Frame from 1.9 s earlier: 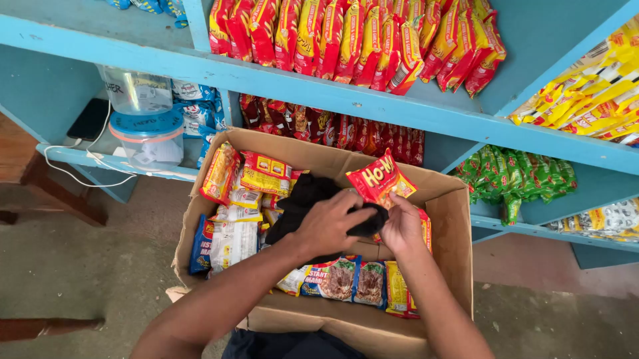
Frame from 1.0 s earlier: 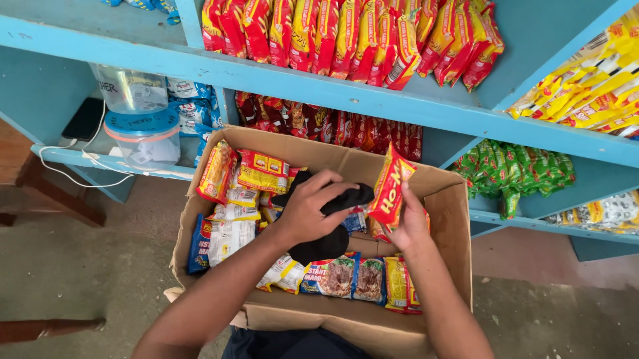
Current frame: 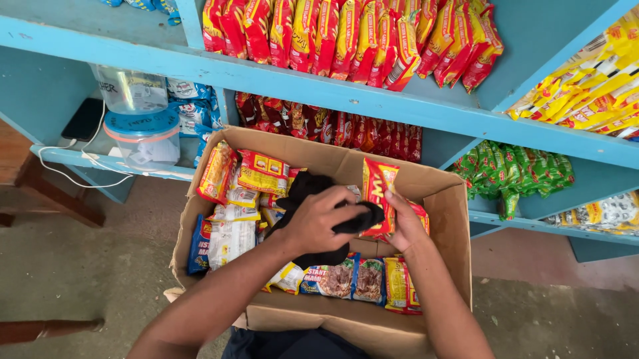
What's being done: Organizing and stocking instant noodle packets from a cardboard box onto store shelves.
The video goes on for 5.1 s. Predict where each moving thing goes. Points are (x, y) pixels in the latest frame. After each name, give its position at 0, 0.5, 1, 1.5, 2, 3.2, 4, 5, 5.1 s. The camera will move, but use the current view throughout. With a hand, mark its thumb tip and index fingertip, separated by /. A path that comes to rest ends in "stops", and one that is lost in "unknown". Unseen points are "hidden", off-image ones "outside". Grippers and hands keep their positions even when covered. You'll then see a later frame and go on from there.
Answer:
red and yellow Ho-Mi noodle packet: (378, 196) (361, 196) (363, 199) (369, 197) (364, 185) (356, 194) (356, 204) stops
black cloth: (318, 214) (317, 220) (313, 221) (313, 218) (304, 221) (301, 230) stops
left hand: (362, 224)/(363, 210) (342, 198)/(342, 181) (345, 196)/(340, 182) (352, 204)/(348, 191) (327, 186)/(323, 171) (344, 192)/(343, 182) (342, 190)/(346, 179) (337, 191)/(339, 186) (338, 191)/(340, 188)
right hand: (388, 197)/(379, 186) (357, 221)/(386, 167) (360, 212)/(386, 165) (363, 208)/(386, 169) (369, 202)/(397, 163) (376, 195)/(395, 182) (369, 198)/(375, 183) (370, 198)/(374, 192) (372, 197)/(375, 193)

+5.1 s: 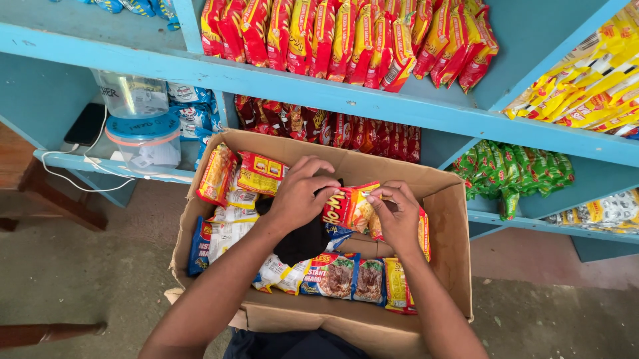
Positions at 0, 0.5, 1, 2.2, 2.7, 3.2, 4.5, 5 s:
red and yellow Ho-Mi noodle packet: (350, 206) (344, 209) (356, 201) hidden hidden (423, 82) hidden hidden
left hand: (336, 191)/(337, 187) (330, 189)/(334, 189) (351, 204)/(350, 172) unknown
right hand: (370, 196)/(373, 192) (360, 206)/(362, 197) (383, 187)/(382, 187) (412, 184)/(398, 181) (402, 188)/(389, 185) (399, 191)/(386, 188) (394, 194)/(382, 190) (394, 193)/(382, 190)

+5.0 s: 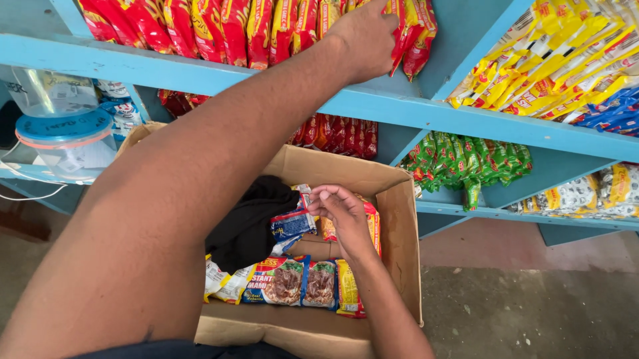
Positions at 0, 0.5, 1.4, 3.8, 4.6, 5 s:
red and yellow Ho-Mi noodle packet: hidden hidden hidden (352, 65) (342, 41) (347, 39)
left hand: (364, 56)/(360, 55) (360, 72)/(357, 71) (354, 67)/(354, 67) (399, 30)/(388, 33) (344, 66)/(363, 42) (387, 54)/(394, 42)

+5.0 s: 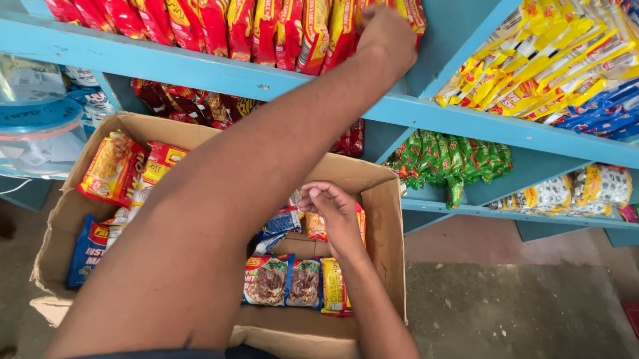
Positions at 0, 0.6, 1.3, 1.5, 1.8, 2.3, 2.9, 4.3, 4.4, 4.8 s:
black cloth: (236, 219) (236, 219) (236, 231) (235, 219) (234, 207) (253, 215) (248, 209) (254, 204) (234, 181) (114, 130)
left hand: (381, 54)/(388, 43) (372, 54)/(357, 53) (272, 209)/(264, 200) (258, 188)/(257, 192) (246, 172)/(259, 165) (247, 172)/(265, 164) (259, 171)/(265, 186) (250, 166)/(260, 177) (218, 138)/(236, 151) (36, 92)/(68, 87)
right hand: (316, 193)/(305, 190) (314, 193)/(304, 189) (287, 213)/(297, 187) (285, 215)/(290, 187) (264, 232)/(269, 193) (302, 209)/(309, 207) (257, 233)/(277, 190) (265, 251)/(246, 219) (293, 223)/(274, 204) (337, 184)/(330, 179)

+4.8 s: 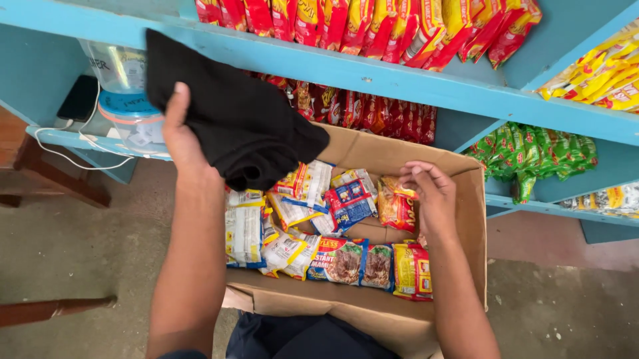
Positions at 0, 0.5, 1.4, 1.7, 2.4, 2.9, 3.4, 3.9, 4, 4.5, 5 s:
black cloth: (235, 115) (216, 115) (219, 113) (244, 110) (230, 110) (329, 159) (334, 171) (336, 186) (334, 186) (334, 187) (350, 225)
red and yellow Ho-Mi noodle packet: hidden hidden hidden hidden (290, 209) (372, 166) (368, 195) (404, 165) (409, 161) (407, 161) (388, 161)
left hand: (177, 81)/(192, 76) (159, 91)/(178, 75) (153, 96)/(180, 78) (197, 101)/(219, 85) (166, 100)/(191, 81) (336, 165)/(317, 132) (378, 177)/(380, 154) (371, 214)/(391, 199) (369, 209)/(388, 194) (350, 159)/(347, 152) (365, 169)/(363, 163)
right hand: (415, 170)/(408, 164) (312, 253)/(301, 231) (289, 206)/(271, 190) (255, 187)/(228, 177) (304, 218)/(288, 214) (397, 161)/(380, 150) (412, 166)/(371, 165) (454, 162)/(417, 154) (452, 161)/(424, 149) (438, 163)/(420, 153) (413, 165)/(401, 158)

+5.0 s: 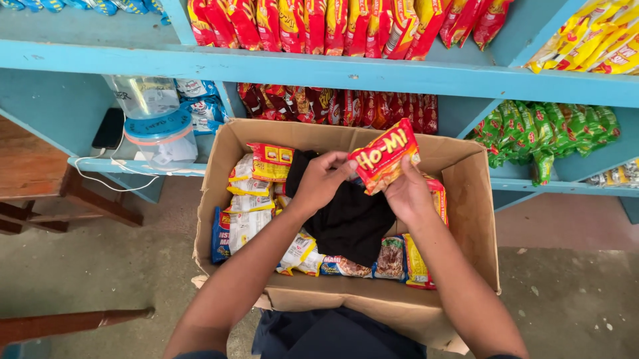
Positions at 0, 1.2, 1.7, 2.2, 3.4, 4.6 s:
black cloth: (347, 217) (347, 217) (347, 217) (347, 217) (345, 182) (313, 185)
red and yellow Ho-Mi noodle packet: (384, 156) (385, 154) (388, 153) (367, 155) (431, 155) (367, 191)
left hand: (357, 164)/(356, 159) (359, 173)/(353, 175) (363, 183)/(363, 189) (326, 149)/(330, 150) (338, 167)/(344, 149) (358, 175)/(354, 156)
right hand: (408, 157)/(398, 151) (411, 157)/(409, 152) (417, 156)/(414, 151) (434, 150)/(392, 150) (442, 152)/(447, 147) (362, 190)/(365, 178)

